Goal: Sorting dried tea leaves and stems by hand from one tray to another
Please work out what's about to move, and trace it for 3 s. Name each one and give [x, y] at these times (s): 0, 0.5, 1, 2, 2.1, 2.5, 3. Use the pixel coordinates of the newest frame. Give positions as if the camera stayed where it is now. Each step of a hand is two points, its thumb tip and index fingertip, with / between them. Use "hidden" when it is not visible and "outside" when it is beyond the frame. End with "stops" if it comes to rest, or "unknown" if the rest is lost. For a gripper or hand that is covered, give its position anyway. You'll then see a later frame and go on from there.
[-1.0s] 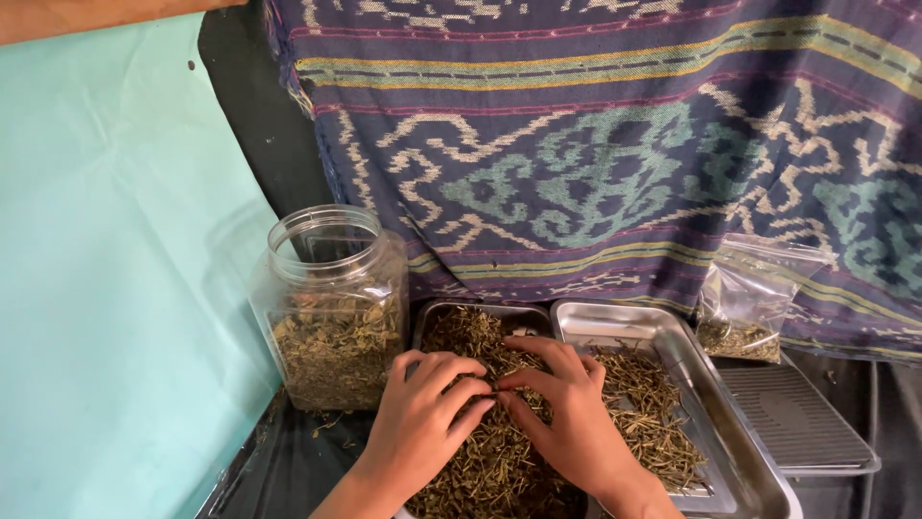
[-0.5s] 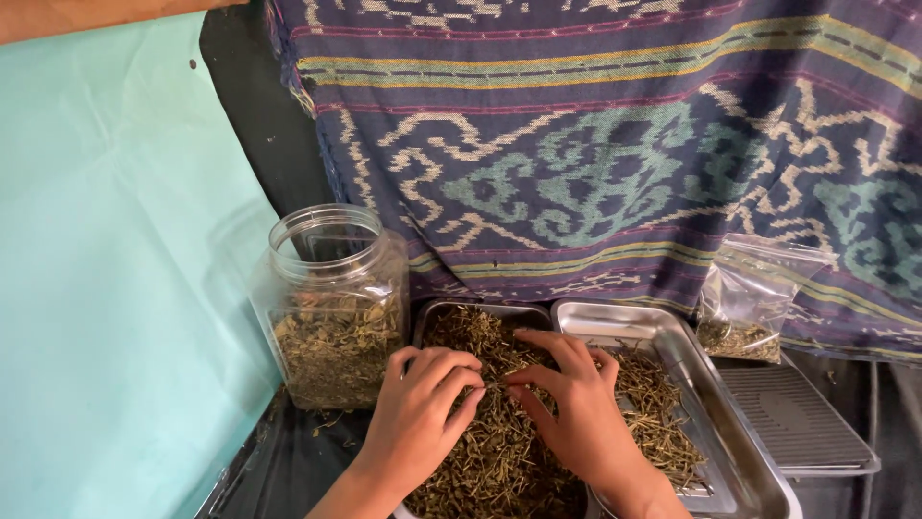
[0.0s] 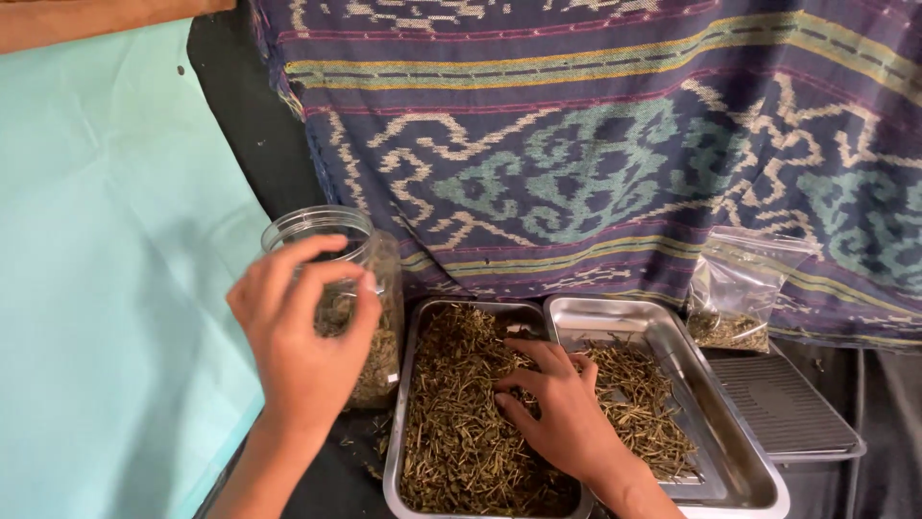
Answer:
left hand: [363, 274]/[359, 279] [446, 348]/[443, 349] [471, 388]/[463, 385] [456, 373]/[454, 371] [457, 374]/[455, 373] [487, 400]/[480, 391] [330, 224]/[333, 233]
right hand: [499, 399]/[495, 393] [498, 395]/[500, 375] [507, 393]/[496, 375] [466, 467]/[471, 437] [469, 453]/[473, 441] [488, 404]/[491, 400] [496, 404]/[496, 395]

